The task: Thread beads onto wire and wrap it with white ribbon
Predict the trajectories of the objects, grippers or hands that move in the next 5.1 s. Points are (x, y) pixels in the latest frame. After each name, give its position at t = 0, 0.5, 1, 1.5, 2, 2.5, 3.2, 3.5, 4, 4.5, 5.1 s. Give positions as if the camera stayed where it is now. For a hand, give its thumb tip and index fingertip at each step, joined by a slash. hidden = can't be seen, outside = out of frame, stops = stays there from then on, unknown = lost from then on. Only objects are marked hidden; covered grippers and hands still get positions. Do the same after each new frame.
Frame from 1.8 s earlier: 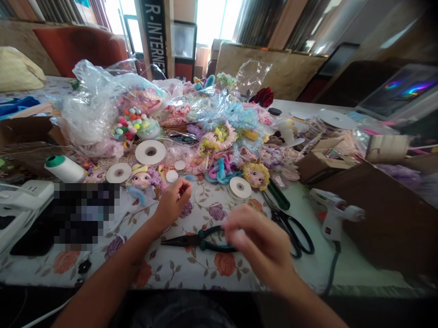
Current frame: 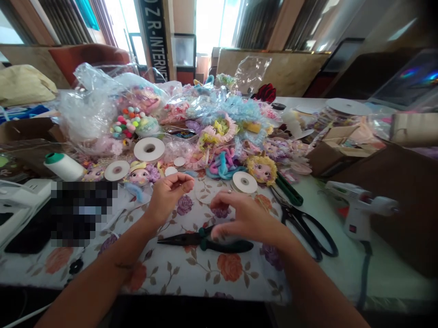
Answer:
green-handled needle-nose pliers: (204, 239) (202, 238) (212, 194) (215, 196) (212, 202) (200, 209) (202, 210) (202, 211) (200, 212) (201, 212) (208, 204)
thin craft wire: (194, 185) (180, 170) (173, 175) (171, 173) (174, 171) (171, 172) stops
left hand: (195, 182)/(194, 182) (179, 170)/(179, 170) (173, 173)/(172, 174) (170, 171)/(169, 170) (169, 175)/(170, 173) (169, 178)/(170, 176) (169, 179)/(171, 177) (169, 179)/(170, 178) (169, 180)/(171, 178) (169, 177)/(170, 176) (167, 171)/(167, 173)
right hand: (211, 230)/(213, 209) (227, 256)/(219, 230) (224, 217)/(208, 212) (216, 206)/(212, 214) (212, 216)/(210, 221) (200, 223)/(194, 215) (201, 224)/(197, 206) (202, 225)/(197, 208) (198, 225)/(196, 225) (200, 225)/(199, 230) (211, 214)/(204, 199)

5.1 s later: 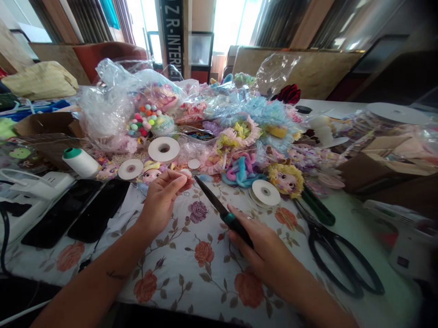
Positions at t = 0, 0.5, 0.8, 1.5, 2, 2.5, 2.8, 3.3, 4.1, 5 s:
green-handled needle-nose pliers: (227, 217) (226, 242) (221, 245) stops
thin craft wire: (188, 179) (186, 180) (199, 191) (213, 204) (215, 207) stops
left hand: (185, 177)/(184, 179) (184, 175)/(181, 177) (198, 187)/(197, 190) (213, 203)/(212, 207) (213, 206)/(215, 202) (214, 207)/(214, 209) (213, 208)/(214, 209) (211, 210)/(215, 212) (210, 214)/(218, 216) (210, 210)/(214, 212)
right hand: (231, 228)/(221, 209) (248, 256)/(223, 231) (236, 257)/(218, 231) (219, 206)/(212, 204) (222, 208)/(220, 213) (221, 209)/(218, 216) (222, 211)/(219, 215) (221, 211)/(217, 215) (218, 213)/(215, 217) (218, 210)/(217, 214)

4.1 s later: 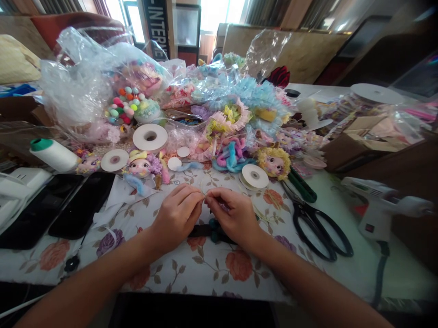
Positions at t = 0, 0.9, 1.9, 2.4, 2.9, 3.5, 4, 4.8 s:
left hand: (200, 200)/(208, 201) (200, 196)/(204, 197) (200, 196)/(204, 196) (201, 195)/(203, 197) (201, 197)/(204, 198) (201, 190)/(200, 193) (204, 193)/(204, 194) (206, 199)/(204, 199)
right hand: (208, 198)/(205, 202) (208, 195)/(207, 199) (207, 193)/(206, 198) (211, 194)/(209, 200) (213, 198)/(207, 204) (207, 195)/(203, 191) (207, 197)/(203, 196) (211, 201)/(201, 202)

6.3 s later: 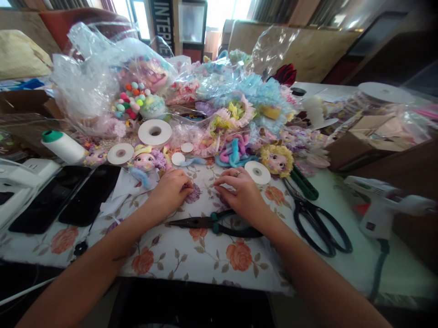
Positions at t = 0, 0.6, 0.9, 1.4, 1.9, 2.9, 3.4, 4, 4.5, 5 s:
thin craft wire: (194, 187) (194, 177) (206, 180) (205, 185) (207, 185) (204, 186) stops
left hand: (189, 188)/(191, 191) (191, 177)/(194, 177) (203, 183)/(205, 182) (203, 185)/(203, 186) (204, 185)/(203, 187) (203, 187)/(202, 187) (202, 188)/(202, 189) (206, 187)/(203, 188) (203, 188)/(203, 189) (200, 189)/(204, 191)
right hand: (216, 186)/(212, 187) (200, 189)/(200, 194) (208, 177)/(208, 181) (208, 184)/(209, 189) (211, 185)/(209, 190) (209, 186)/(208, 192) stops

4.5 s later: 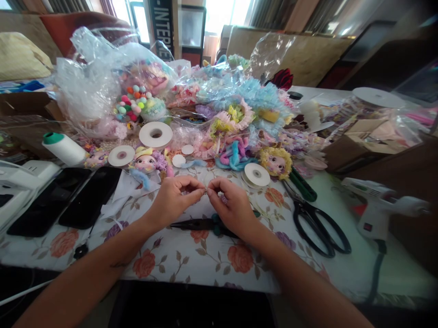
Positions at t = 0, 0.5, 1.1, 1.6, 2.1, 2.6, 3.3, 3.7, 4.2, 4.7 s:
left hand: (205, 190)/(205, 191) (202, 191)/(206, 193) (204, 189)/(206, 191) (203, 190)/(204, 193) (203, 191)/(206, 194) (202, 189)/(204, 191) (201, 192)/(204, 194) (205, 187)/(202, 187) (204, 184)/(205, 181) (206, 187)/(204, 192)
right hand: (210, 190)/(209, 194) (209, 190)/(209, 195) (210, 188)/(211, 193) (210, 189)/(209, 194) (209, 190)/(210, 195) (211, 189)/(209, 194) (212, 191)/(206, 197) (204, 191)/(203, 188) (211, 188)/(205, 187) (211, 190)/(205, 196)

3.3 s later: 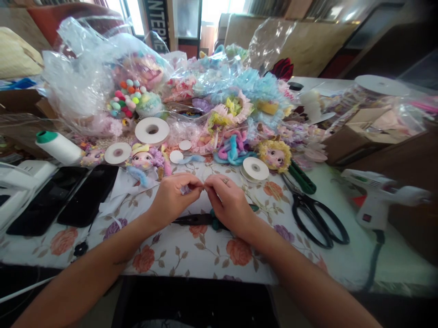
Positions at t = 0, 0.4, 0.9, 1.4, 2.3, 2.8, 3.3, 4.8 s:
left hand: (198, 188)/(202, 189) (202, 182)/(199, 183) (201, 179)/(202, 177) (203, 182)/(201, 187) (202, 178)/(201, 185) (202, 180)/(200, 184) (202, 183)/(207, 180) (197, 182)/(202, 185)
right hand: (209, 186)/(204, 192) (202, 187)/(200, 183) (208, 183)/(202, 182) (208, 185)/(203, 191) (209, 185)/(201, 187) (210, 184)/(204, 188) (209, 185)/(201, 186) (209, 189)/(199, 191)

